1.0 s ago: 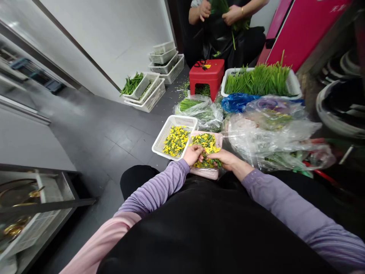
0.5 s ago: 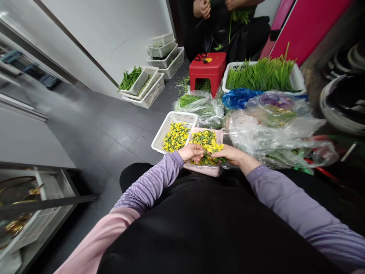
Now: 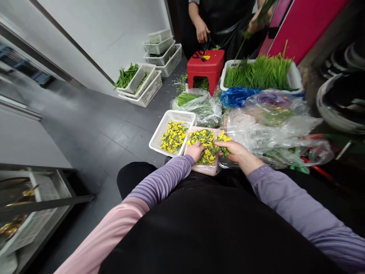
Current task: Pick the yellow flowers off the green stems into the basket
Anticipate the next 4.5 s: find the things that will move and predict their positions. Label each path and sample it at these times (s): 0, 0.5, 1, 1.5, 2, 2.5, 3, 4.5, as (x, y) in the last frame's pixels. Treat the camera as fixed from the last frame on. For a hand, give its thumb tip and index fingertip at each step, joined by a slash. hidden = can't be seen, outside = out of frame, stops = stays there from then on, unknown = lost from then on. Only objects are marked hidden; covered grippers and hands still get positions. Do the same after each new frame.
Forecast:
bunch of yellow flowers with green stems: (223, 145) (217, 148) (219, 149) (220, 148) (221, 150) (224, 146) (213, 149) (216, 149)
left hand: (204, 152)/(205, 150) (208, 151)/(208, 150) (205, 154)/(204, 156) (209, 152)/(209, 153) (212, 152)/(211, 154) (211, 157)/(211, 158) (205, 145)/(203, 147) (206, 150)/(206, 150)
right hand: (214, 145)/(214, 141) (209, 146)/(210, 145) (211, 147)/(213, 146) (213, 145)/(213, 144) (213, 147)/(213, 146) (217, 145)/(217, 144) (205, 150)/(205, 147) (209, 146)/(210, 146)

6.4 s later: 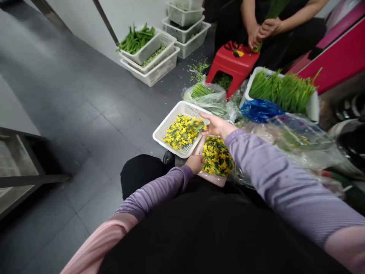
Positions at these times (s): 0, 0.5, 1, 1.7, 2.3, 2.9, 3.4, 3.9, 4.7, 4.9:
bunch of yellow flowers with green stems: hidden hidden hidden hidden hidden (242, 159) (241, 164) (238, 163) (247, 171) (230, 167)
left hand: (201, 163)/(205, 163) (220, 172)/(218, 172) (215, 163)/(215, 162) (216, 155)/(217, 152) (225, 162)/(227, 159) (228, 160)/(228, 161) (228, 155)/(226, 154) (229, 160)/(227, 161) (214, 172)/(212, 168) (217, 170)/(214, 168)
right hand: (201, 114)/(200, 116) (244, 164)/(243, 163) (239, 168)/(237, 165) (231, 155)/(227, 153) (231, 163)/(231, 160) (238, 160)/(237, 156) (237, 162)/(238, 158) (235, 162)/(234, 158) (242, 158)/(243, 164) (226, 171)/(224, 168)

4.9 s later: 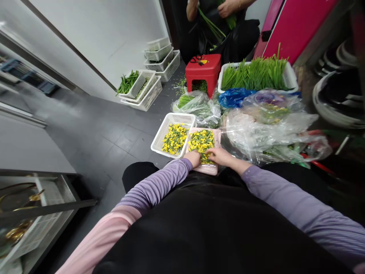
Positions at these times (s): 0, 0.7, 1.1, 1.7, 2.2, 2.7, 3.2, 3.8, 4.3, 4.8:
bunch of yellow flowers with green stems: (210, 155) (214, 151) (224, 144) (213, 150) (209, 151) (210, 151) (211, 151) (211, 149) (223, 145) (212, 148)
left hand: (201, 160)/(201, 160) (207, 152)/(208, 155) (206, 157)/(202, 157) (201, 150)/(200, 151) (202, 146)/(199, 147) (205, 150)/(203, 150) (205, 152)/(204, 153) (207, 152)/(207, 153) (205, 152)/(202, 151) (205, 152)/(204, 154)
right hand: (208, 159)/(206, 157) (207, 146)/(208, 149) (218, 139)/(216, 138) (209, 150)/(208, 150) (204, 151)/(207, 152) (206, 152)/(208, 148) (206, 152)/(207, 148) (205, 147)/(208, 149) (219, 139)/(218, 139) (206, 145)/(208, 147)

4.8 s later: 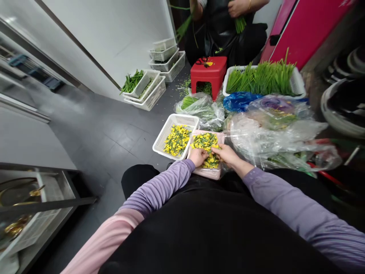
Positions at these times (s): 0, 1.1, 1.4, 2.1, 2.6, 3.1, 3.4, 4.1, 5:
bunch of yellow flowers with green stems: (216, 151) (220, 150) (216, 150) (221, 148) (216, 150) (217, 146) (224, 151) (220, 149) (215, 155)
left hand: (209, 154)/(208, 157) (208, 152)/(208, 153) (207, 150)/(208, 148) (204, 155)/(207, 153) (203, 145)/(205, 143) (199, 149)/(202, 147) (206, 153)/(206, 153) (205, 150)/(206, 148) (203, 153)/(208, 151)
right hand: (210, 148)/(212, 150) (212, 154)/(215, 151) (209, 154)/(212, 152) (213, 149)/(217, 150) (210, 153)/(210, 149) (212, 148)/(214, 148) (216, 148)/(219, 149) (212, 150)/(212, 148) (210, 158)/(210, 159)

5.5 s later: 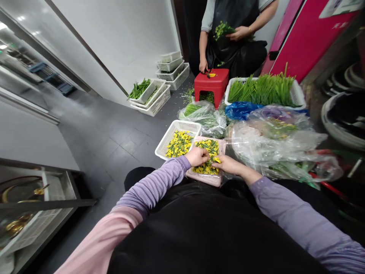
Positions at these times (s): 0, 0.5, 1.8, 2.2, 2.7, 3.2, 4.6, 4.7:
bunch of yellow flowers with green stems: (216, 161) (218, 162) (229, 154) (227, 156) (218, 159) stops
right hand: (212, 165)/(213, 166) (214, 166)/(215, 166) (219, 151)/(219, 152) (220, 154)/(220, 154) (210, 158)/(213, 156) (210, 157)/(211, 155) (212, 159)/(215, 158) (212, 159)/(215, 158)

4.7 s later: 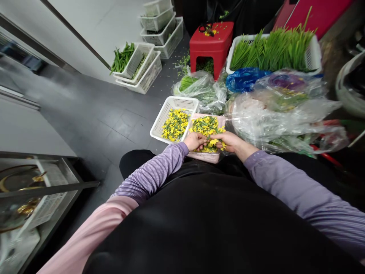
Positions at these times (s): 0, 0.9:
bunch of yellow flowers with green stems: (217, 139) (228, 136)
right hand: (209, 138)/(212, 136) (221, 133)/(222, 132)

